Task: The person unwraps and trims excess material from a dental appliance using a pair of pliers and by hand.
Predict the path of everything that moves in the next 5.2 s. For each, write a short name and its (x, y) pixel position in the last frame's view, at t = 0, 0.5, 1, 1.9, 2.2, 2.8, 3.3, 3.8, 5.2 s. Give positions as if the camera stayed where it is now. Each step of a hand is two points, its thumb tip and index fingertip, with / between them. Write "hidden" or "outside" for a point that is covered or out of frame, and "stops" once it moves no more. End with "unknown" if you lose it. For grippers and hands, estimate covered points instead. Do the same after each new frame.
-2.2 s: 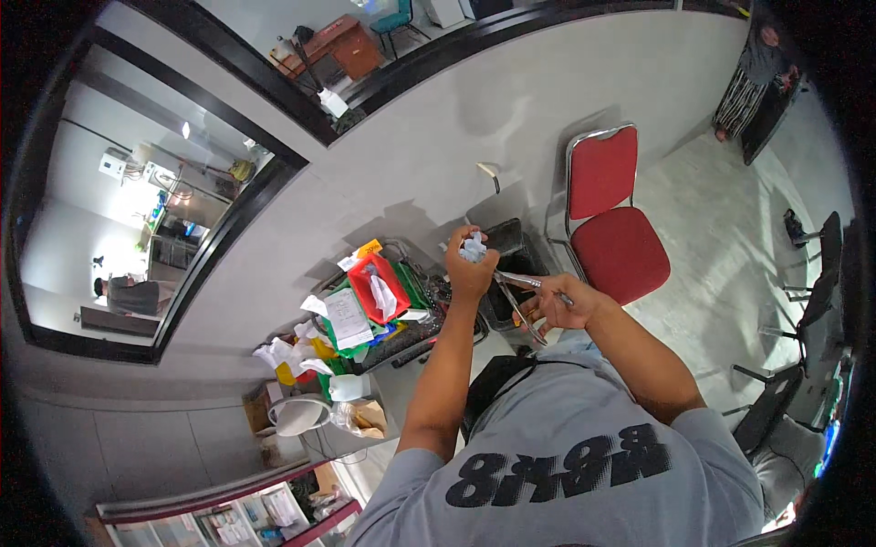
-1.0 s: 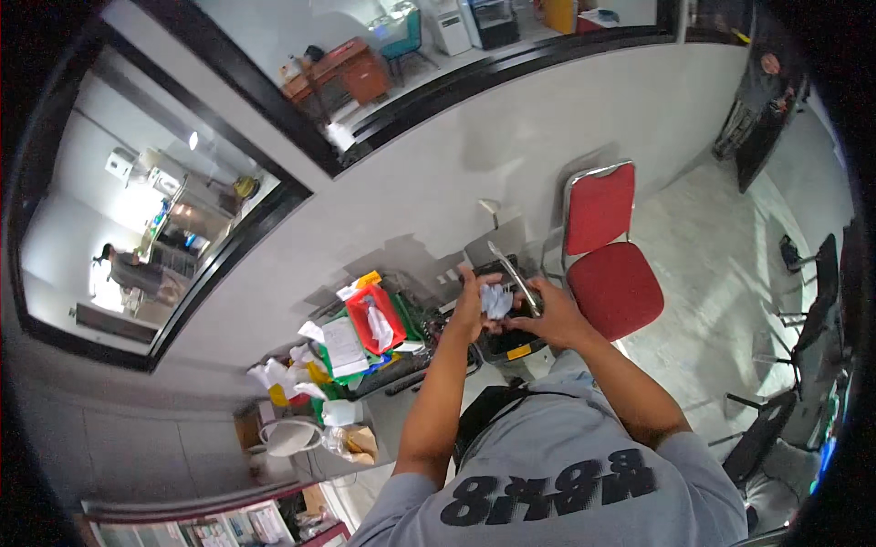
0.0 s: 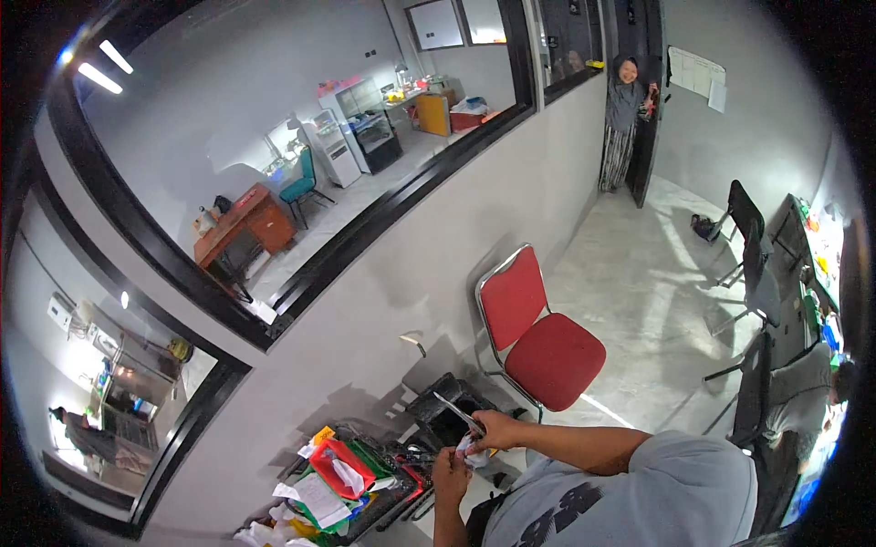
metal cutting pliers: (458, 413) (505, 418) (672, 429) hidden hidden (749, 393) (734, 388) (731, 377) (812, 331)
pink dental appliance with pale blue plaster: (465, 446) (521, 441) (666, 463) (621, 499) (636, 480) (647, 467) (676, 418) (692, 397) (790, 344)
left hand: (458, 448)/(460, 451) (513, 448)/(515, 451) (658, 454)/(657, 456) (625, 489)/(616, 488) (640, 475)/(633, 472) (640, 457)/(640, 460) (676, 404)/(673, 408) (693, 385)/(687, 386) (788, 347)/(782, 337)
right hand: (466, 451)/(474, 430) (524, 455)/(525, 429) (669, 456)/(674, 444) outside (686, 508)/(687, 515) (748, 398)/(751, 394) (730, 399)/(737, 394) (727, 383)/(724, 389) (794, 348)/(798, 341)

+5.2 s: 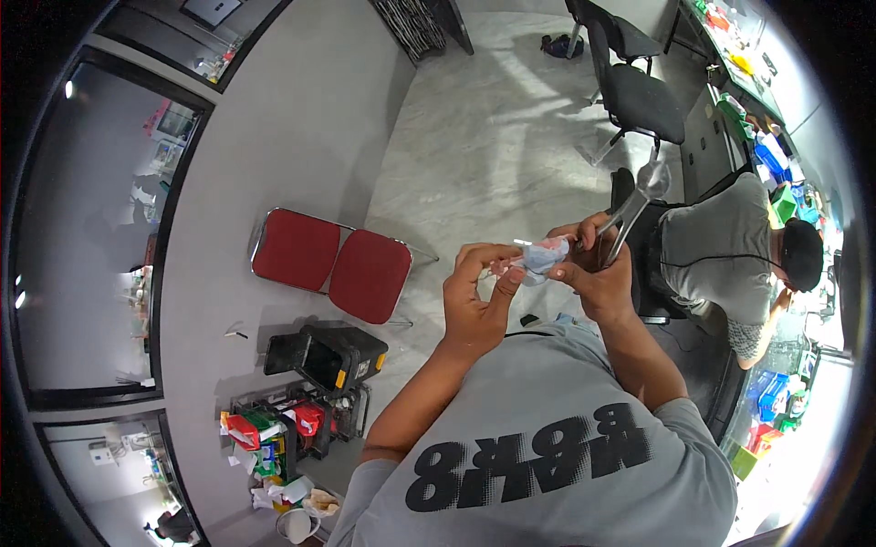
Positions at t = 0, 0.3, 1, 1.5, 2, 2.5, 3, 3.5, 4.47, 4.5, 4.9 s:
metal cutting pliers: (628, 213) (641, 228) (652, 214) (643, 208) (610, 210) (597, 215) (552, 217) (567, 222) (503, 230) (498, 228) (380, 289)
pink dental appliance with pale blue plaster: (539, 257) (537, 262) (519, 255) (517, 264) (477, 285) (476, 289) (483, 299) (494, 303) (440, 311) (436, 312) (391, 349)
left hand: (522, 267)/(510, 247) (524, 276)/(513, 244) (504, 283)/(499, 262) (498, 290)/(500, 273) (491, 297)/(458, 237) (495, 290)/(465, 258) (502, 299)/(477, 267) (506, 303)/(479, 272) (445, 299)/(427, 289) (437, 301)/(422, 290) (384, 344)/(380, 333)
right hand: (549, 265)/(584, 238) (547, 274)/(585, 242) (537, 303)/(575, 242) (533, 303)/(569, 245) (516, 294)/(542, 258) (510, 290)/(533, 266) (511, 290)/(511, 260) (517, 290)/(518, 267) (479, 298)/(478, 277) (476, 296)/(475, 276) (391, 329)/(394, 320)

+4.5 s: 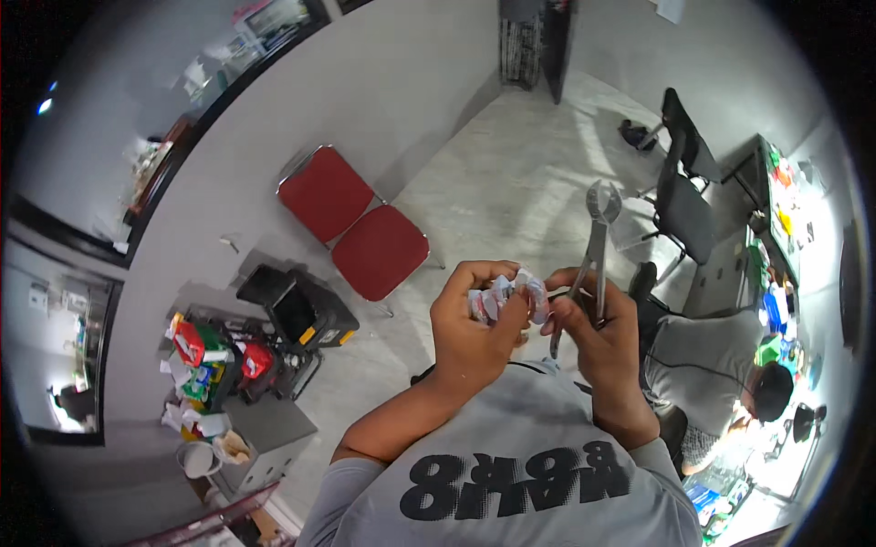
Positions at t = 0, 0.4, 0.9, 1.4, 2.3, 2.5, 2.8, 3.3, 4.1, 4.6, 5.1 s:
metal cutting pliers: (595, 252) (439, 259) (330, 283) (335, 342) (226, 254) (222, 262) (209, 266) (196, 317) (193, 308) (206, 300) (215, 276)
pink dental appliance with pale blue plaster: (509, 298) (420, 321) (331, 394) (286, 414) (217, 275) (211, 281) (196, 290) (178, 296) (181, 291) (191, 290) (211, 304)
left hand: (516, 289)/(508, 273) (418, 313)/(418, 300) (320, 387)/(319, 377) (271, 403)/(281, 395) (205, 289)/(211, 261) (211, 282)/(207, 263) (187, 284)/(198, 275) (175, 296)/(183, 281) (183, 289)/(187, 274) (191, 282)/(200, 277) (205, 288)/(214, 292)
right hand: (555, 299)/(554, 283) (432, 301)/(433, 295) (329, 307)/(337, 304) (334, 333)/(334, 335) (220, 252)/(223, 263) (218, 259)/(219, 271) (208, 286)/(212, 274) (202, 345)/(200, 322) (192, 343)/(196, 331) (210, 325)/(214, 318) (211, 299)/(218, 301)

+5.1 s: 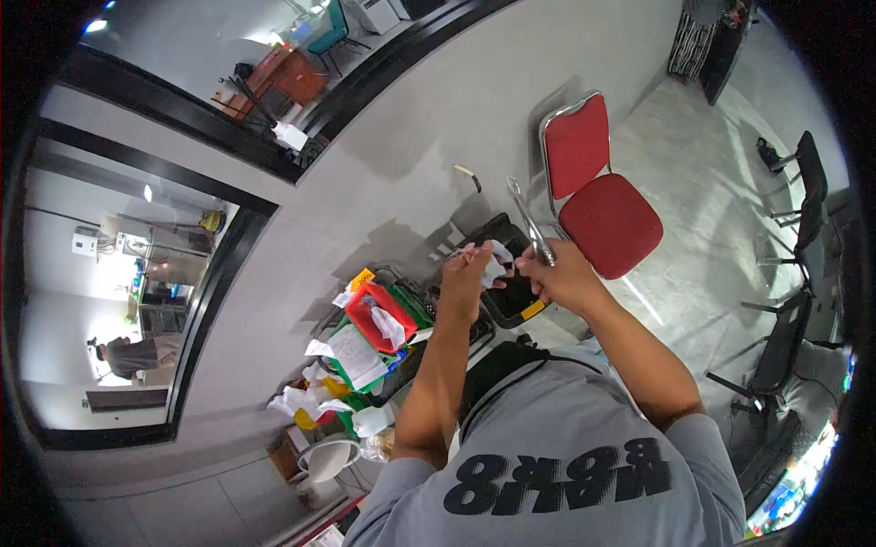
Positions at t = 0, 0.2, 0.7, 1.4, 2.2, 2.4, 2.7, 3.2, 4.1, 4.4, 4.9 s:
metal cutting pliers: (531, 224) (510, 213) (510, 248) (549, 269) (544, 275) (538, 283) (536, 287) (536, 294) (538, 290) (539, 294) (556, 278)
pink dental appliance with pale blue plaster: (489, 264) (497, 273) (492, 298) (526, 292) (537, 305) (535, 315) (540, 315) (537, 318) (542, 324) (542, 330) (527, 319)
left hand: (484, 237)/(495, 246) (490, 244)/(507, 257) (482, 280)/(486, 276) (519, 290)/(521, 286) (529, 299)/(529, 299) (526, 307)/(526, 308) (534, 311)/(532, 313) (533, 314)/(532, 321) (535, 320)/(533, 326) (537, 327)/(538, 332) (514, 312)/(524, 315)
right hand: (519, 260)/(525, 264) (506, 249)/(522, 239) (494, 280)/(519, 288) (530, 291)/(547, 290) (540, 302)/(551, 300) (538, 307)/(547, 306) (541, 313)/(550, 311) (538, 321)/(552, 317) (544, 325)/(557, 319) (545, 331)/(557, 322) (558, 313)/(554, 295)

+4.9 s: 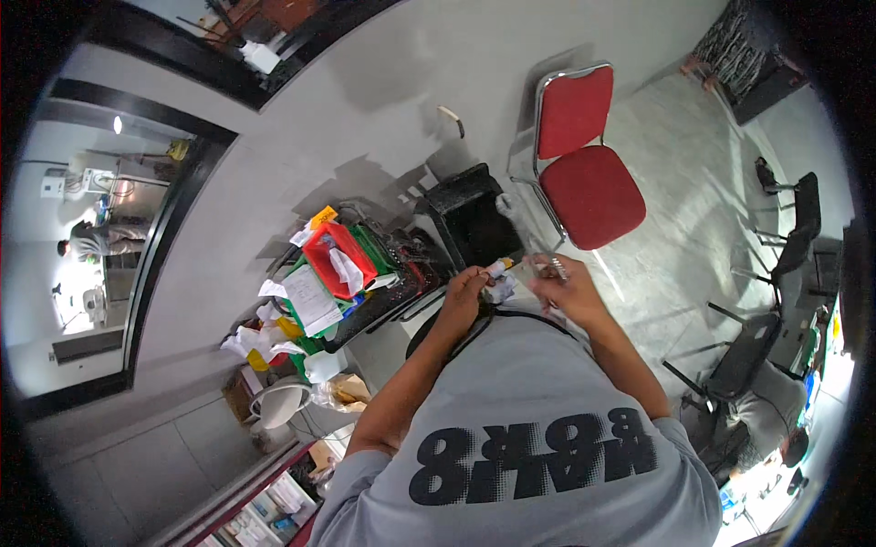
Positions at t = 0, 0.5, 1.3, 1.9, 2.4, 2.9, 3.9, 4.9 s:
metal cutting pliers: (535, 243) (532, 260) (534, 270) (525, 269) (532, 273) (529, 273) (508, 254) (508, 252)
pink dental appliance with pale blue plaster: (497, 280) (474, 249) (470, 244) (460, 245) (467, 249) (470, 248) (478, 190) (473, 188)
left hand: (484, 271)/(494, 275) (445, 236)/(465, 228) (450, 236)/(464, 232) (448, 235)/(459, 225) (454, 239)/(464, 236) (459, 236)/(466, 233) (454, 185)/(469, 174) (461, 190)/(464, 174)
right hand: (532, 280)/(530, 261) (562, 286)/(540, 261) (574, 311)/(546, 275) (572, 312)/(547, 283) (572, 311)/(551, 280) (556, 305)/(543, 300) (530, 281)/(509, 265) (527, 294)/(509, 261)

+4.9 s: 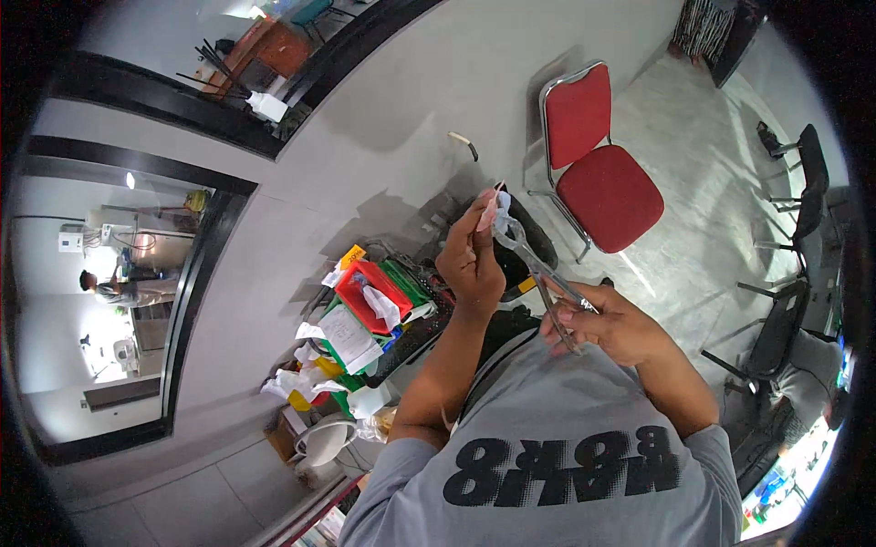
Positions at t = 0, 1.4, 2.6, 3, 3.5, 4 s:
metal cutting pliers: (538, 271) (521, 276) (524, 275) (529, 273) (526, 277) (550, 299)
pink dental appliance with pale blue plaster: (494, 213) (484, 216) (484, 221) (487, 212) (508, 230) (529, 258)
left hand: (483, 217)/(484, 200) (472, 223)/(475, 202) (469, 224)/(470, 203) (473, 219)/(473, 202) (451, 231)/(485, 213) (491, 248)/(515, 243)
right hand: (562, 310)/(540, 280) (552, 308)/(525, 289) (538, 331)/(523, 312) (547, 321)/(532, 311) (550, 314)/(526, 294) (574, 335)/(552, 322)

